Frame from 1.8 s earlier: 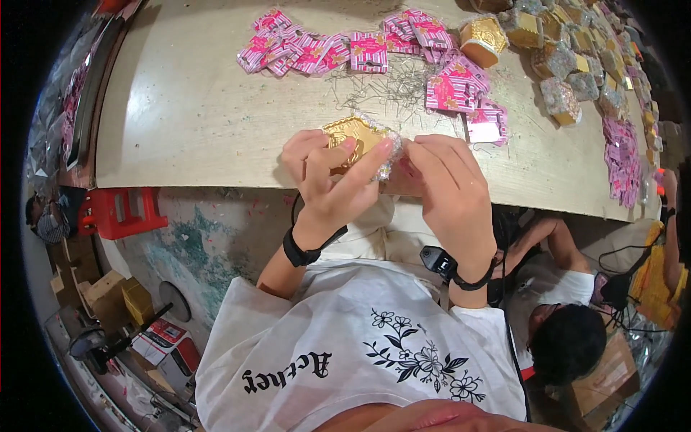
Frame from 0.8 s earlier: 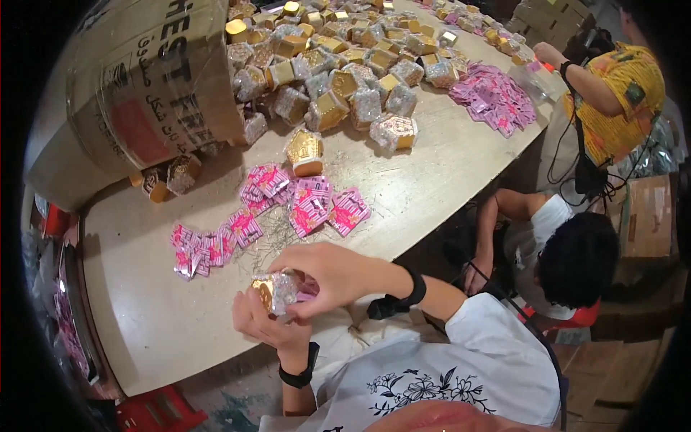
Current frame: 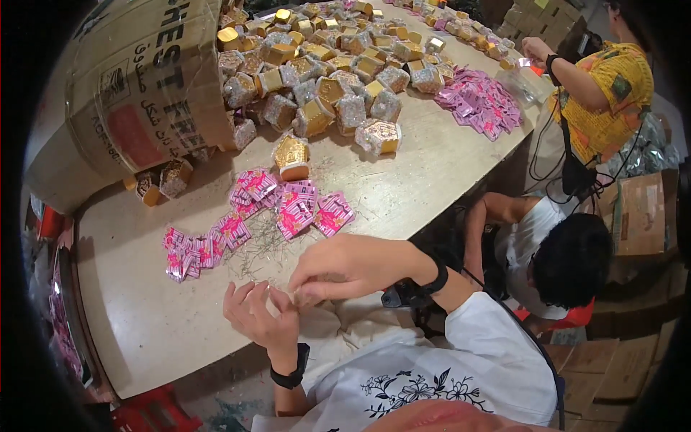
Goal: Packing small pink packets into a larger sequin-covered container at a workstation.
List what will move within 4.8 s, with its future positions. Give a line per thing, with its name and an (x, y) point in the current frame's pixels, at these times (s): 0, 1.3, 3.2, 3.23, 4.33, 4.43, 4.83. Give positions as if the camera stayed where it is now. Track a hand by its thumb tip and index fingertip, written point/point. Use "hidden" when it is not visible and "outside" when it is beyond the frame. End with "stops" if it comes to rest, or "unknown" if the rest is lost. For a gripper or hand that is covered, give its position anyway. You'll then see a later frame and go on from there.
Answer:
gold sequin-covered box: (378, 136) (292, 313) (296, 272) (297, 270) (306, 252) (308, 256) (307, 258)
small pink packet: (295, 215) (295, 215) (295, 215) (295, 215) (284, 209) (285, 204) (304, 219)
left hand: (268, 292)/(263, 285) (308, 326)/(260, 296) (312, 292)/(261, 261) (311, 292)/(260, 261) (303, 289)/(281, 262) (302, 290)/(284, 263) (298, 290)/(280, 268)
right hand: (314, 291)/(296, 284) (341, 306)/(317, 283) (319, 232)/(320, 224) (317, 231)/(319, 223) (313, 225)/(296, 216) (308, 233)/(294, 225) (307, 224)/(301, 217)

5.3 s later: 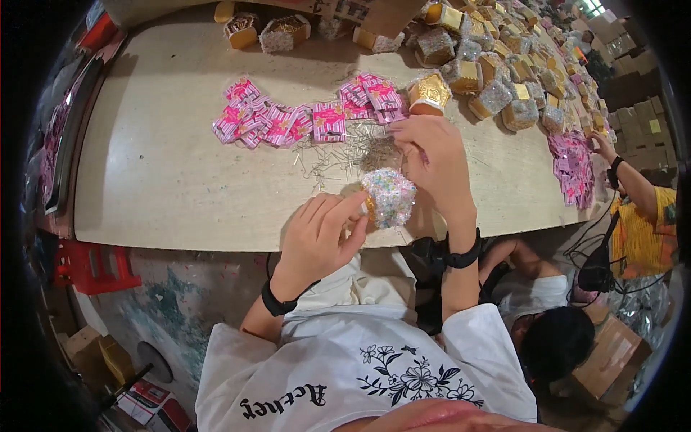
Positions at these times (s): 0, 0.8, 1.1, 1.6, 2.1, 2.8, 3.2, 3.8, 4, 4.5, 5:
small pink packet: (419, 154) (448, 163) (418, 229) (371, 249) (373, 257) (378, 258) (377, 262) (382, 258) (383, 256) (381, 261) (377, 258)
left hand: (356, 218)/(360, 192) (355, 217)/(356, 193) (365, 252)/(361, 224) (375, 261)/(368, 250) (369, 265)/(365, 254) (362, 267)/(385, 244) (360, 269)/(386, 250) (374, 276)/(382, 245) (376, 278)/(384, 247) (375, 276)/(384, 254) (375, 279)/(381, 268)
right hand: (407, 143)/(401, 137) (459, 160)/(460, 161) (441, 223)/(446, 218) (401, 254)/(400, 254) (389, 261)/(392, 265) (420, 244)/(415, 266) (418, 245)/(414, 266) (414, 246)/(411, 270) (412, 245)/(410, 268) (408, 252)/(401, 273) (396, 265)/(390, 282)

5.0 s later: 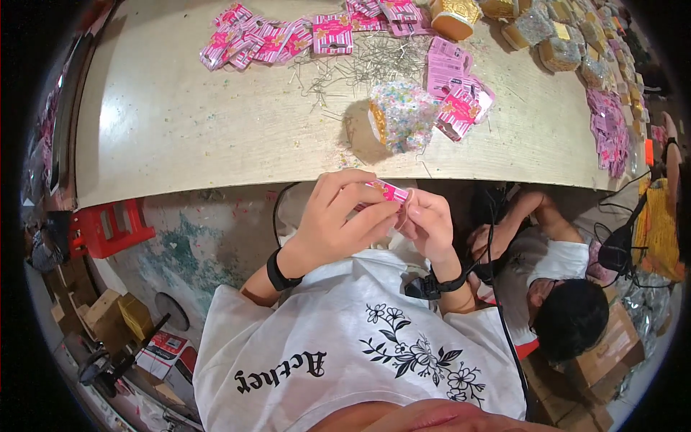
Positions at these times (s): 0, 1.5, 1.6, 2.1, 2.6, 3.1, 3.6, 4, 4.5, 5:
gold sequin-covered box: (402, 118) (402, 118) (402, 118) (402, 118) (402, 118) (402, 118) (402, 118) (402, 118) (406, 126) (378, 123)
small pink packet: (390, 193) (382, 195) (380, 204) (378, 194) (387, 195) (375, 202) (368, 196) (384, 193) (439, 137) (422, 138)
left hand: (386, 218)/(393, 206) (380, 222)/(375, 221) (378, 222)/(373, 221) (381, 213)/(379, 211) (389, 218)/(388, 212) (385, 233)/(371, 236) (375, 217)/(358, 228) (387, 215)/(371, 222) (385, 151)/(401, 91) (369, 137)/(372, 90)
right hand: (411, 204)/(403, 224) (383, 212)/(392, 197) (381, 213)/(383, 203) (387, 209)/(391, 197) (408, 222)/(399, 215) (401, 229)/(392, 230) (377, 235)/(379, 227) (386, 225)/(392, 216) (439, 141)/(454, 130) (413, 153)/(422, 147)

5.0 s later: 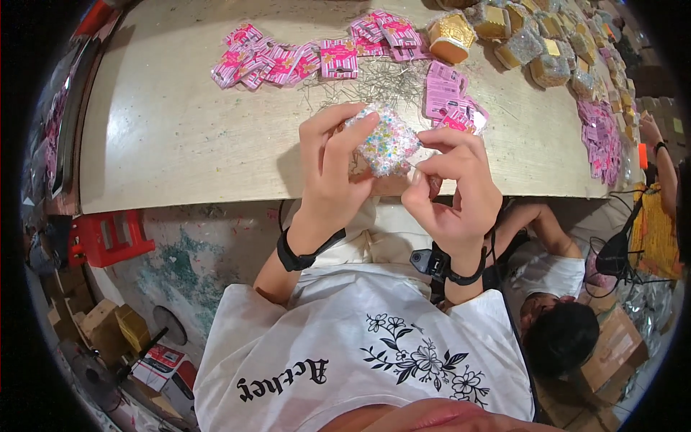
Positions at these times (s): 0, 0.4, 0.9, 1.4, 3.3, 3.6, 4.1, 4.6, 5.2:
gold sequin-covered box: (383, 145) (384, 147) (390, 152) (394, 150) (398, 161) (398, 159) (397, 162) (402, 159) (402, 166)
left hand: (373, 157)/(378, 114) (376, 158)/(381, 122) (380, 156)/(390, 131) (367, 166)/(392, 124) (380, 172)/(397, 135) (376, 171)/(397, 133) (378, 174)/(397, 134) (374, 168)/(402, 137) (362, 178)/(404, 133)
right hand: (415, 172)/(423, 166) (416, 176)/(424, 168) (422, 180)/(432, 170) (438, 168)/(443, 160) (440, 174)/(442, 167) (441, 174)/(442, 164) (435, 174)/(443, 164) (441, 168)/(447, 159) (444, 169)/(448, 159)

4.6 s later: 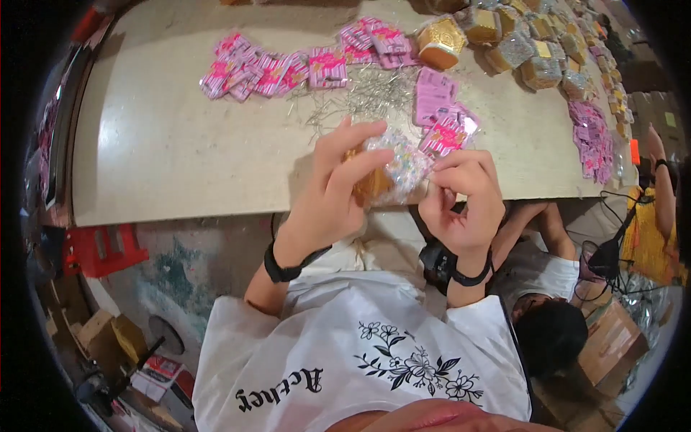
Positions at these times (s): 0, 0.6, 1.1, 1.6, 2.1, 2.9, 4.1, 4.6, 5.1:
gold sequin-covered box: (510, 52) (510, 52) (510, 52) (510, 52) (510, 52) (506, 45) (339, 158) (337, 153) (344, 153)
left hand: (362, 178)/(389, 148) (350, 189)/(390, 143) (348, 186)/(382, 154) (366, 188)/(372, 134) (387, 188)/(363, 114) (378, 175)/(377, 135) (379, 179)/(332, 121) (369, 162)/(324, 121) (373, 166)/(335, 126)
right hand: (428, 177)/(434, 169) (432, 177)/(436, 168) (428, 191)/(422, 179) (401, 209)/(398, 142) (640, 135)/(615, 64) (490, 63)/(515, 36) (417, 199)/(428, 188) (425, 204)/(429, 203) (471, 142)/(478, 135)

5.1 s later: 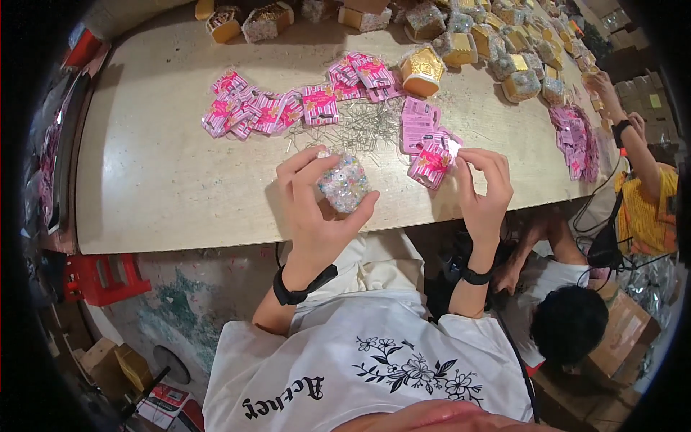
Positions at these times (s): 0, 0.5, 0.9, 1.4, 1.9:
left hand: (369, 192)/(333, 158) (374, 198)/(342, 158) (374, 200)/(347, 162) stops
right hand: (459, 162)/(465, 155) (456, 163)/(459, 159) (463, 152)/(469, 149) (472, 151)/(477, 149) (474, 144)/(480, 142)

